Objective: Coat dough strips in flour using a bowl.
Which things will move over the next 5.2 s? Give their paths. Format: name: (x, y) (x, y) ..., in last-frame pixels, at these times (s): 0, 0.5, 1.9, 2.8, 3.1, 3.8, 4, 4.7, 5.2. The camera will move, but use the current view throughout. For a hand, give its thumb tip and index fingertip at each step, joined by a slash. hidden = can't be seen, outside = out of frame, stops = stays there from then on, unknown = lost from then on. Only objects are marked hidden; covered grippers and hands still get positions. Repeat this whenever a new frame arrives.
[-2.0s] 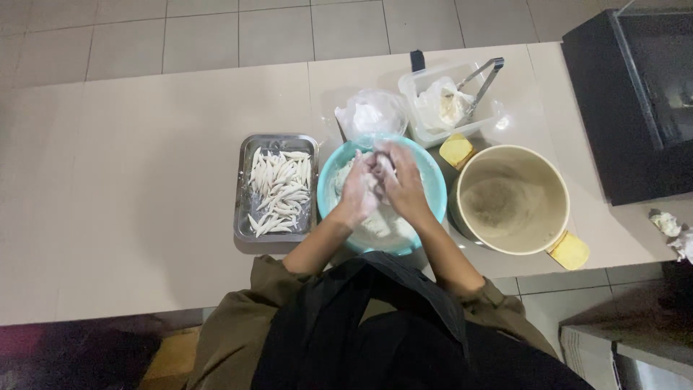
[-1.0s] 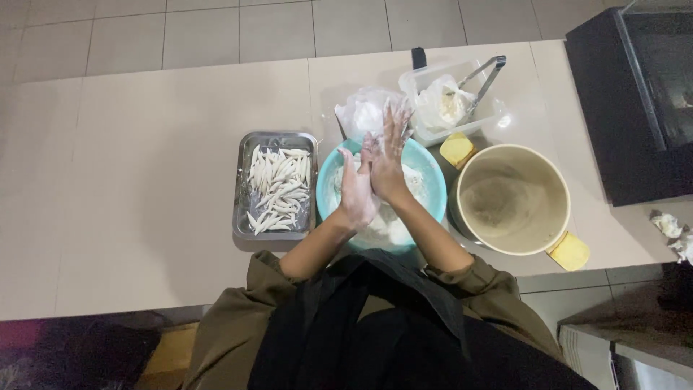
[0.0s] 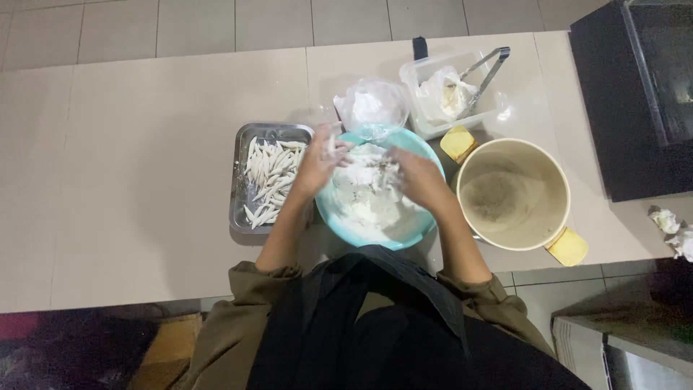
white dough strip: hidden hidden (372, 161) hidden hidden (356, 151) (304, 140) hidden hidden
left hand: (338, 153)/(340, 124) (284, 159)/(278, 139) (361, 134)/(381, 125) (338, 133)/(361, 115) (343, 135)/(367, 117) (362, 151)/(371, 132) (308, 148)/(305, 121) (382, 199)/(391, 167) (392, 203)/(396, 152)
right hand: (392, 172)/(390, 150) (384, 181)/(386, 177) (376, 179)/(373, 154) (378, 125)/(402, 97) (367, 146)/(388, 112) (401, 146)/(410, 125) (385, 187)/(386, 167) (391, 192)/(391, 184) (389, 194)/(391, 187)

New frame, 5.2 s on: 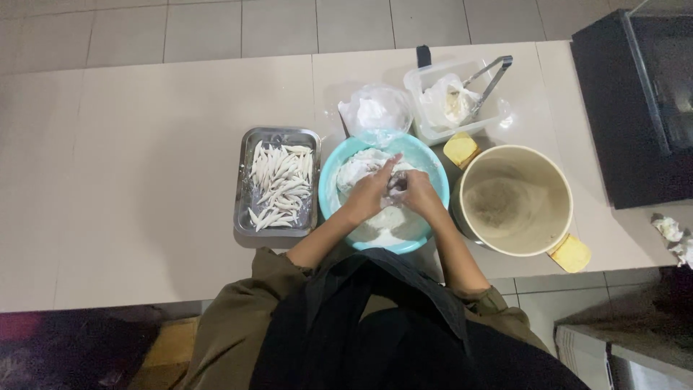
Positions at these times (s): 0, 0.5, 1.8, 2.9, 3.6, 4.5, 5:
white dough strip: (394, 186) (395, 187) hidden hidden (335, 149) hidden hidden
white dough strip: hidden hidden hidden hidden hidden (397, 186) (420, 173)
left hand: (394, 203)/(398, 153) (390, 198)/(393, 157) (351, 143)/(375, 128) (363, 143)/(391, 127) (341, 156)/(343, 132) (393, 200)/(396, 173) (391, 190)/(396, 177)
right hand: (391, 195)/(393, 187) (393, 194)/(395, 187) (382, 153)/(385, 124) (366, 152)/(375, 118) (395, 195)/(392, 171) (392, 193)/(395, 183) (415, 176)/(414, 162)

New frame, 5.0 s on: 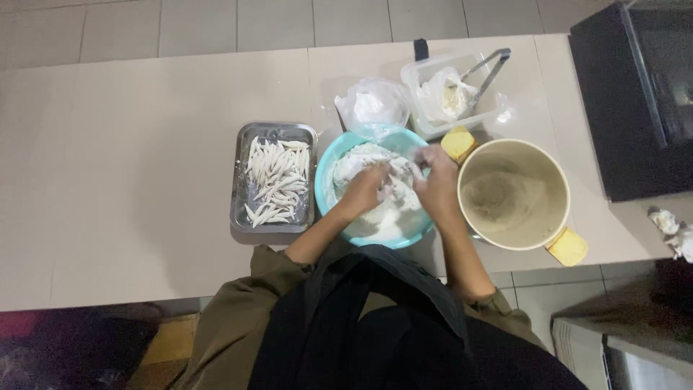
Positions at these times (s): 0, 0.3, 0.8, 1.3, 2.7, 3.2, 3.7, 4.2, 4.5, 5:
white dough strip: (418, 169) (374, 164) hidden hidden (263, 141) hidden hidden hidden hidden hidden
white dough strip: hidden hidden hidden hidden hidden (393, 180) (411, 161) (373, 164) hidden hidden
left hand: (389, 187)/(394, 174) (368, 138)/(393, 136) (349, 137)/(366, 116) (337, 131)/(368, 109) (277, 155)/(268, 135) (390, 199)/(396, 166) (396, 192)/(392, 176) (360, 134)/(383, 130) (362, 132)/(393, 126) (338, 133)/(367, 114)
right hand: (413, 172)/(412, 158) (375, 191)/(371, 165) (358, 159)/(370, 122) (356, 142)/(373, 105) (394, 189)/(396, 179) (398, 188)/(396, 176) (406, 166)/(407, 155) (372, 187)/(367, 170) (378, 139)/(386, 112) (373, 140)/(388, 108)

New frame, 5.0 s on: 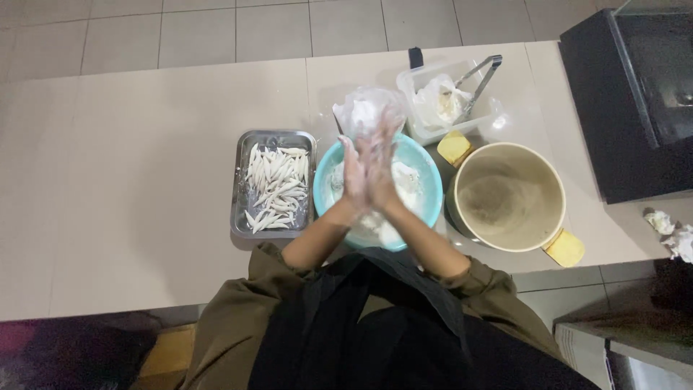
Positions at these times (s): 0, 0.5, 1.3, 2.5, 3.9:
left hand: (339, 138)/(367, 119) (337, 137)/(363, 119) (323, 159)/(324, 136) (388, 204)/(388, 176) (350, 140)/(378, 124)
right hand: (374, 144)/(388, 114) (362, 138)/(385, 102) (396, 189)/(400, 169) (387, 191)/(388, 185) (366, 155)/(389, 119)

